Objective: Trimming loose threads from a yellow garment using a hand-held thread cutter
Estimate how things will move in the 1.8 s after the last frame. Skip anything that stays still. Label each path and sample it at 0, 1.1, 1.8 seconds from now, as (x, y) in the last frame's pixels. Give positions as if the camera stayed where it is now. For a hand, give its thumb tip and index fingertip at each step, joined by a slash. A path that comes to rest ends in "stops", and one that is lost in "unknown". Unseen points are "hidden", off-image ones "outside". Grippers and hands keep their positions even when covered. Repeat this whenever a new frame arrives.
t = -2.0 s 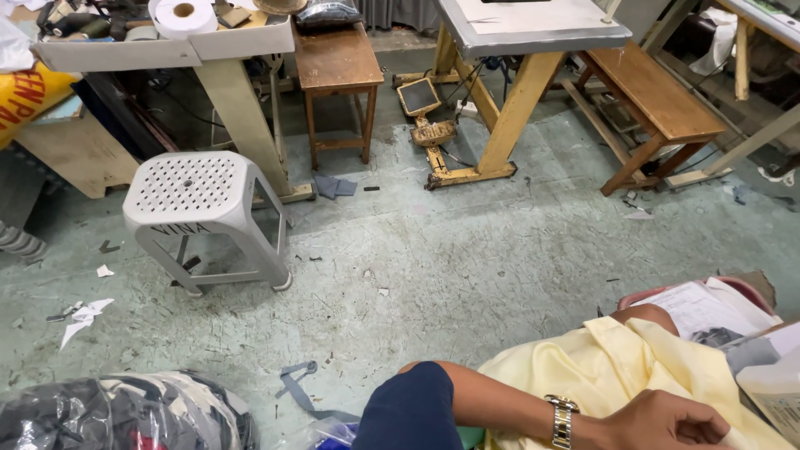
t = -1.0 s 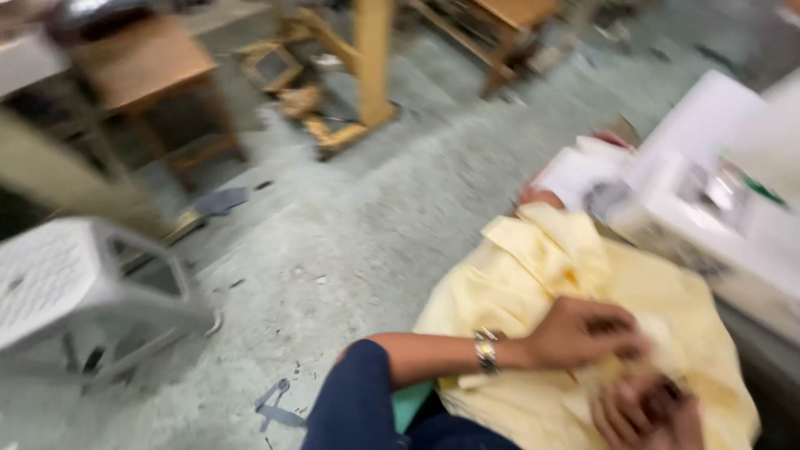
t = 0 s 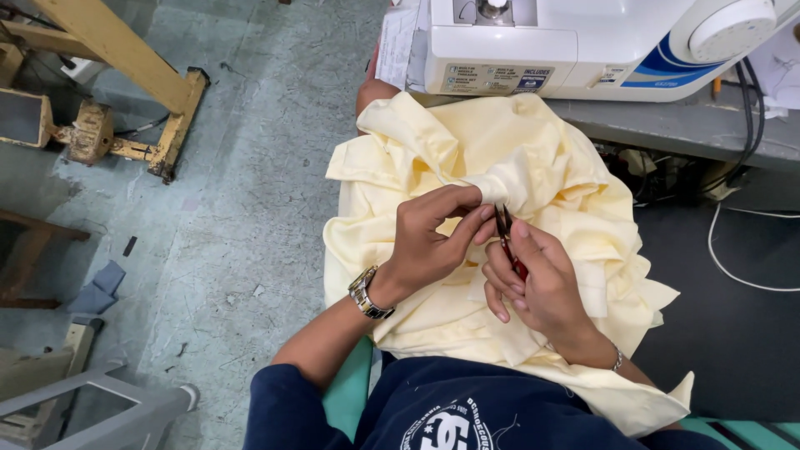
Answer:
right hand: (518, 224)/(472, 239) (512, 220)/(475, 241) (515, 221)/(486, 250)

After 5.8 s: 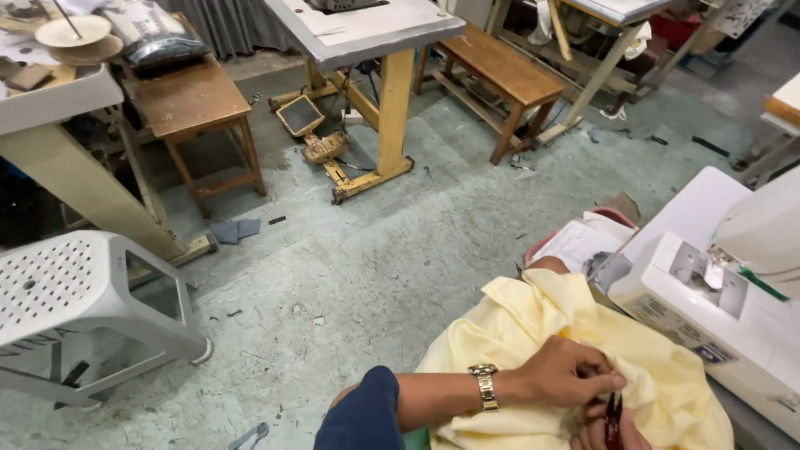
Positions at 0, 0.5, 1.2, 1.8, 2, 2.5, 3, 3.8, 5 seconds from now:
pale yellow garment: (569, 369) (604, 412) (605, 435) (619, 433) (620, 435) (621, 439) (620, 439) stops
red and black thread snips: (614, 424) (630, 439) (617, 446) outside outside outside stops
left hand: (621, 381)/(603, 390) (629, 402)/(620, 405) (625, 406)/(623, 407) (637, 432)/(639, 438) (638, 429)/(637, 436) (634, 430)/(634, 428) (635, 429)/(637, 423) (635, 431)/(633, 427) (631, 434)/(634, 426)
right hand: (628, 411)/(591, 410) (646, 424)/(605, 424) (640, 440)/(590, 431) outside outside outside outside outside outside

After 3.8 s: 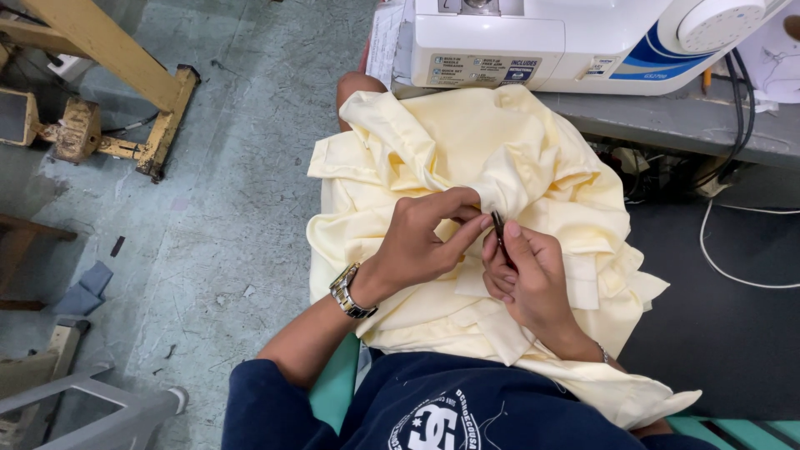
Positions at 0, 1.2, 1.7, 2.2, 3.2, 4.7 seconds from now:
red and black thread snips: (501, 240) (504, 235) (503, 232) (506, 232) (511, 207) (510, 220)
left hand: (485, 215)/(481, 213) (486, 219)/(484, 210) (487, 218)/(486, 207) (477, 214)/(484, 189) (454, 200)/(451, 186) (406, 153)/(412, 154)
right hand: (511, 222)/(482, 255) (516, 217)/(489, 255) (514, 218)/(487, 252) (518, 222)/(492, 248) (498, 202)/(489, 216) (509, 220)/(485, 224)

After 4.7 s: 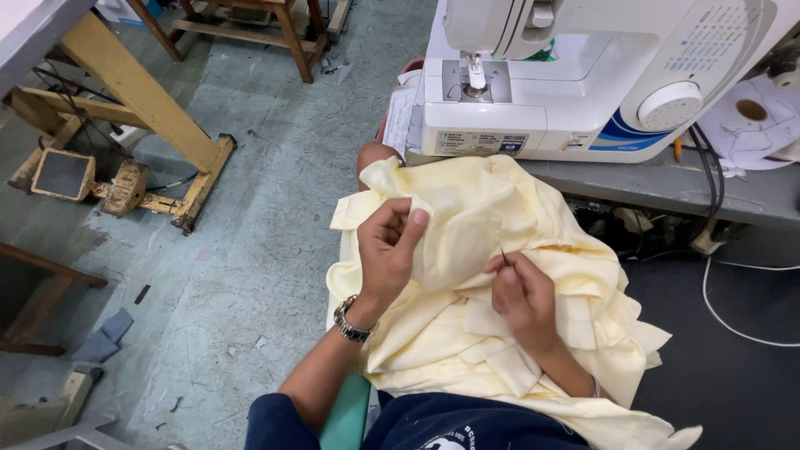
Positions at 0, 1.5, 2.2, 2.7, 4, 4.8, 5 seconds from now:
red and black thread snips: (509, 269) (472, 308) (486, 285) (493, 282) (488, 276) stops
left hand: (418, 211)/(423, 211) (458, 220)/(456, 220) (474, 244)/(475, 245) (464, 237)/(464, 227) (477, 248)/(475, 239) (481, 248)/(484, 239) (481, 247)/(483, 242)
right hand: (508, 269)/(487, 273) (480, 313)/(464, 322) (497, 259)/(463, 277) (503, 261)/(462, 274) (494, 255)/(458, 274) (500, 254)/(468, 272) (498, 257)/(471, 280)

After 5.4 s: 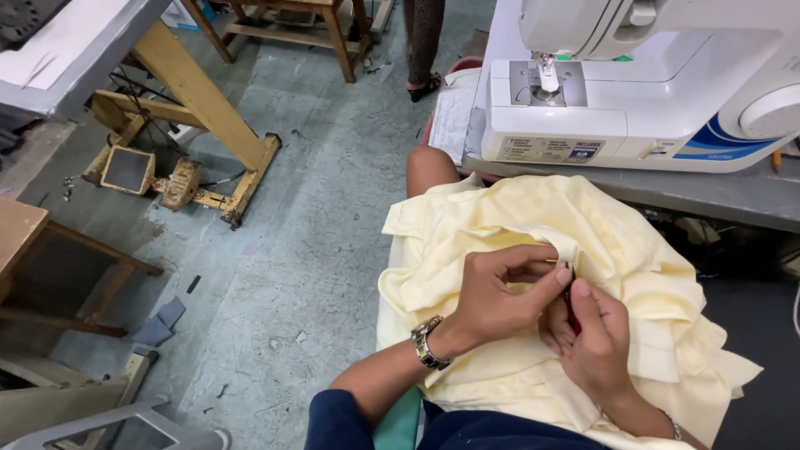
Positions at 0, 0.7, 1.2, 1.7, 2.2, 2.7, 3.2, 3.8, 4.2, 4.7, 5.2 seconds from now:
pale yellow garment: (550, 306) (548, 301) (546, 298) (553, 307) (555, 308) (553, 312) (548, 313) (540, 283) (540, 292) (543, 286) (542, 293)
left hand: (565, 270)/(560, 263) (561, 262)/(560, 262) (558, 259)/(557, 257) (562, 262)/(557, 261) (556, 271)/(557, 265) (548, 272)/(552, 255) (546, 270)/(550, 258) (552, 278)/(554, 254) (554, 276)/(552, 257) (554, 274)/(554, 261) (564, 280)/(549, 267)
right hand: (580, 282)/(570, 327) (578, 279)/(546, 302) (576, 271)/(554, 302) (570, 273)/(556, 305) (569, 274)/(566, 316) (566, 276)/(561, 319) (563, 276)/(560, 319) (568, 271)/(562, 319) (560, 274)/(554, 308) stops

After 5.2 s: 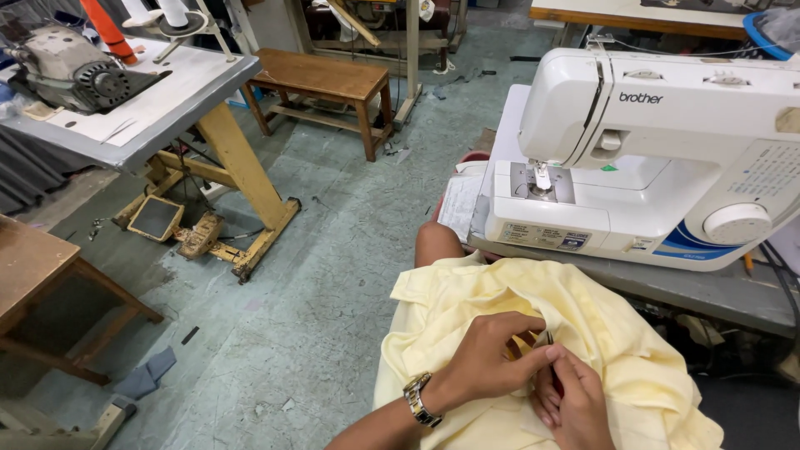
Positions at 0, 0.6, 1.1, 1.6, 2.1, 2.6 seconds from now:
right hand: (556, 346)/(550, 381) (554, 348)/(540, 375) (552, 350)/(532, 363) (554, 352)/(536, 373) (548, 354)/(540, 381) (545, 353)/(526, 359)

